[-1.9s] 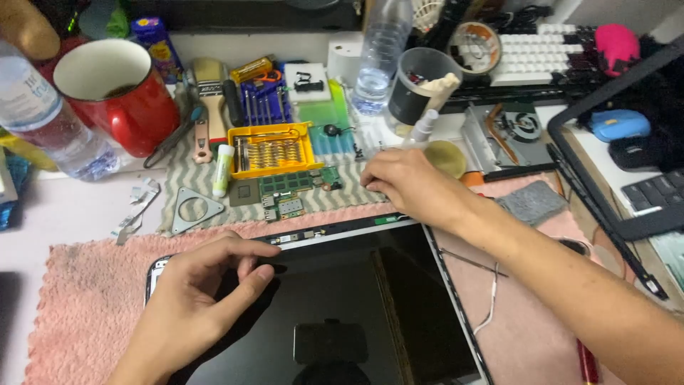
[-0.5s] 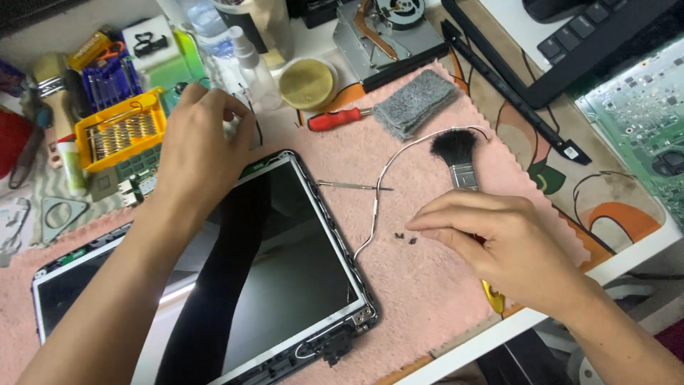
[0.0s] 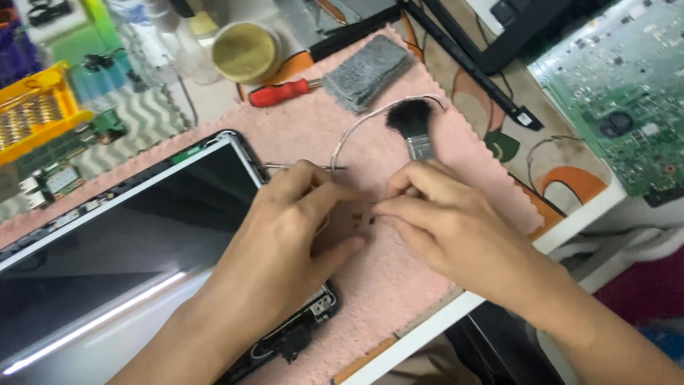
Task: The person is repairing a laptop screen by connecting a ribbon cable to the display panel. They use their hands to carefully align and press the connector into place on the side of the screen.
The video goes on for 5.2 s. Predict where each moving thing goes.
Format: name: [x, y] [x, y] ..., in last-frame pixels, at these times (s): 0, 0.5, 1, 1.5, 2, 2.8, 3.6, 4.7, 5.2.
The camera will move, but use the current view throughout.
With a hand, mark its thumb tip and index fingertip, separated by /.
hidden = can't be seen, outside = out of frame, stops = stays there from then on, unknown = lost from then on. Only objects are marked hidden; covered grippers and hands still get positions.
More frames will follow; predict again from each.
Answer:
thin silver precision screwdriver: [299, 166] [299, 166] [299, 166] [299, 166] [299, 166] [299, 166] [289, 168] [175, 106] [177, 110]
left hand: [360, 244]/[363, 198] [359, 222]/[367, 210] [287, 212]/[282, 219] [243, 261]/[241, 265] [250, 261]/[254, 258] stops
right hand: [386, 222]/[374, 209] [384, 229]/[379, 214] [372, 228]/[367, 221] [257, 151]/[263, 154] [198, 136]/[203, 140] [212, 139]/[203, 137] [294, 182]/[276, 164] [156, 112]/[160, 105] [160, 116]/[164, 112]

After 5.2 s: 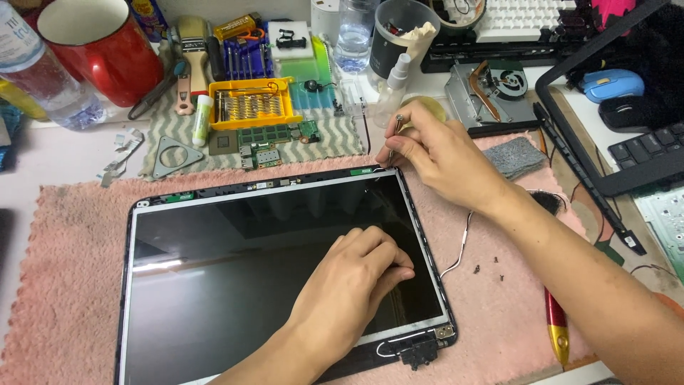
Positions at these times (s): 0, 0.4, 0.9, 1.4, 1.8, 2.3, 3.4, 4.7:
thin silver precision screwdriver: [394, 141] [397, 142] [404, 140] [400, 140] [398, 143] [394, 155] stops
right hand: [387, 141]/[390, 139] [387, 146]/[393, 141] [383, 144]/[406, 148] [376, 149]/[406, 130] [398, 145]/[405, 137] [382, 152]/[426, 142] [405, 142]/[409, 139] [385, 157]/[413, 145]

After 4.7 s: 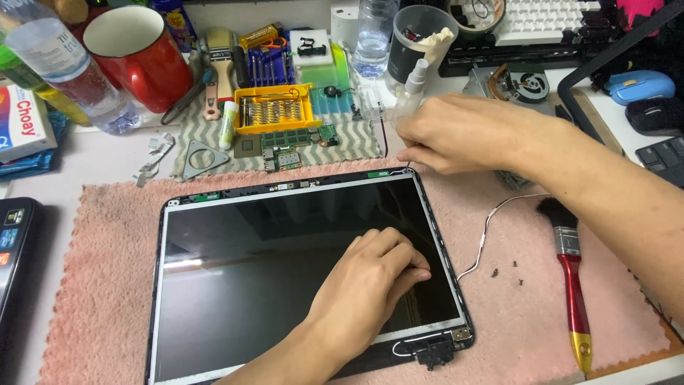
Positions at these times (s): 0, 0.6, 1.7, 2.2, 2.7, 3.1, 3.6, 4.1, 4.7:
thin silver precision screwdriver: [409, 163] [409, 160] [165, 137] [139, 193] hidden hidden hidden hidden hidden
left hand: [425, 271]/[424, 272] [411, 254]/[397, 261] [155, 196]/[141, 199] [156, 205]/[141, 199] [152, 201]/[138, 205] [162, 205]/[157, 203] [158, 209]/[160, 204] stops
right hand: [404, 161]/[432, 149] [399, 156]/[434, 157] [169, 142]/[163, 137] [141, 183]/[144, 179] [138, 185]/[164, 178] [145, 194]/[158, 184] [141, 200]/[156, 187] [142, 199]/[159, 186] [150, 193]/[164, 187]

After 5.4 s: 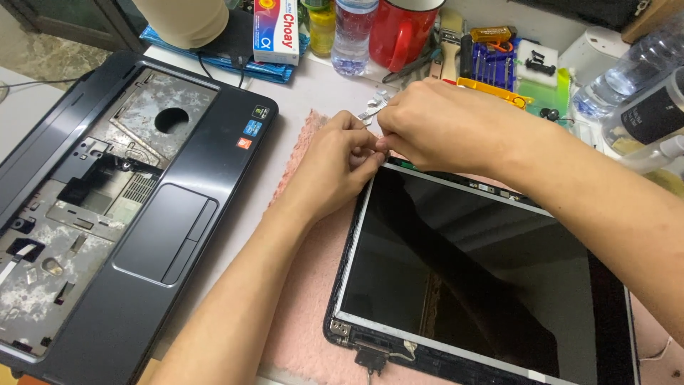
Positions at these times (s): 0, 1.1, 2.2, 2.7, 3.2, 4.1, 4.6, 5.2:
thin silver precision screwdriver: hidden [389, 150] [387, 150] [387, 149] [390, 149] [608, 206] outside hidden
left hand: [380, 161]/[382, 153] [366, 161]/[367, 162] [378, 170]/[372, 163] [382, 172]/[371, 162] [381, 172]/[372, 161] [387, 169]/[379, 152] [375, 176]/[382, 161] [501, 344]/[506, 325]
right hand: [389, 141]/[400, 143] [386, 140]/[417, 133] [378, 140]/[431, 136] [394, 145]/[410, 135] [372, 140]/[427, 139] [380, 144]/[407, 139] outside outside

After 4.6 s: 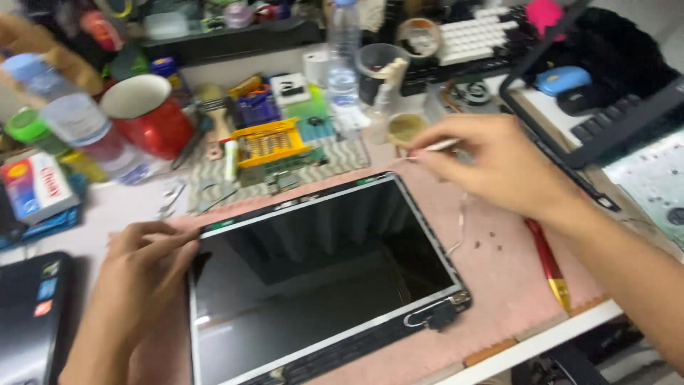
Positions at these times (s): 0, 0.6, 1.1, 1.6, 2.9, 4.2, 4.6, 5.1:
thin silver precision screwdriver: [430, 149] hidden hidden hidden [532, 252] [514, 278] stops
tiny dark screw: [500, 247] [500, 247] [501, 245] [468, 289] hidden hidden hidden hidden
left hand: [191, 253]/[193, 237] [350, 315]/[349, 297] [445, 322]/[440, 303] [445, 325]/[439, 301] [475, 306]/[472, 288] [472, 305]/[467, 293] [472, 305]/[470, 291] [473, 303]/[467, 287]
right hand: [417, 157]/[410, 151] [523, 247]/[510, 230] [503, 257]/[499, 249] [476, 291]/[473, 290] [534, 263]/[529, 241] [505, 282]/[502, 278] [502, 284]/[500, 277] [497, 284]/[495, 277]

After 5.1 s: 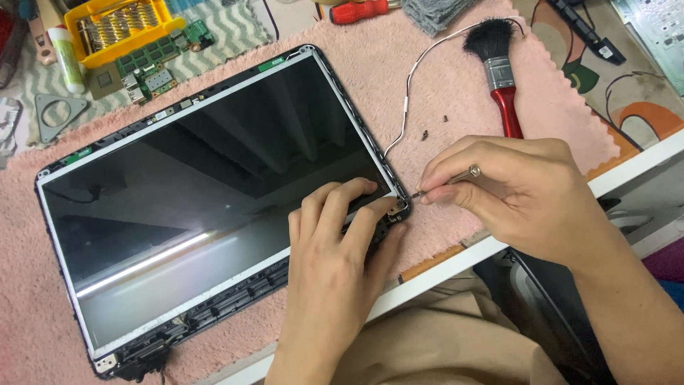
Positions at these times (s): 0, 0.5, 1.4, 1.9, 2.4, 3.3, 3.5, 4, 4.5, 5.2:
thin silver precision screwdriver: [447, 183] [442, 185] [425, 188] hidden hidden hidden hidden hidden [401, 204] [396, 207]
left hand: [400, 223]/[392, 203] [398, 223]/[395, 204] [397, 224]/[387, 202] [397, 227]/[380, 199] [366, 273]/[326, 223] [339, 262]/[316, 238] stops
right hand: [429, 196]/[426, 187] [425, 195]/[427, 184] [404, 205]/[438, 195] [393, 213]/[451, 176] [408, 200]/[451, 197] [404, 210]/[456, 193] [397, 207]/[482, 189] [397, 214]/[451, 197] [459, 170]/[445, 203] [402, 204]/[441, 198]

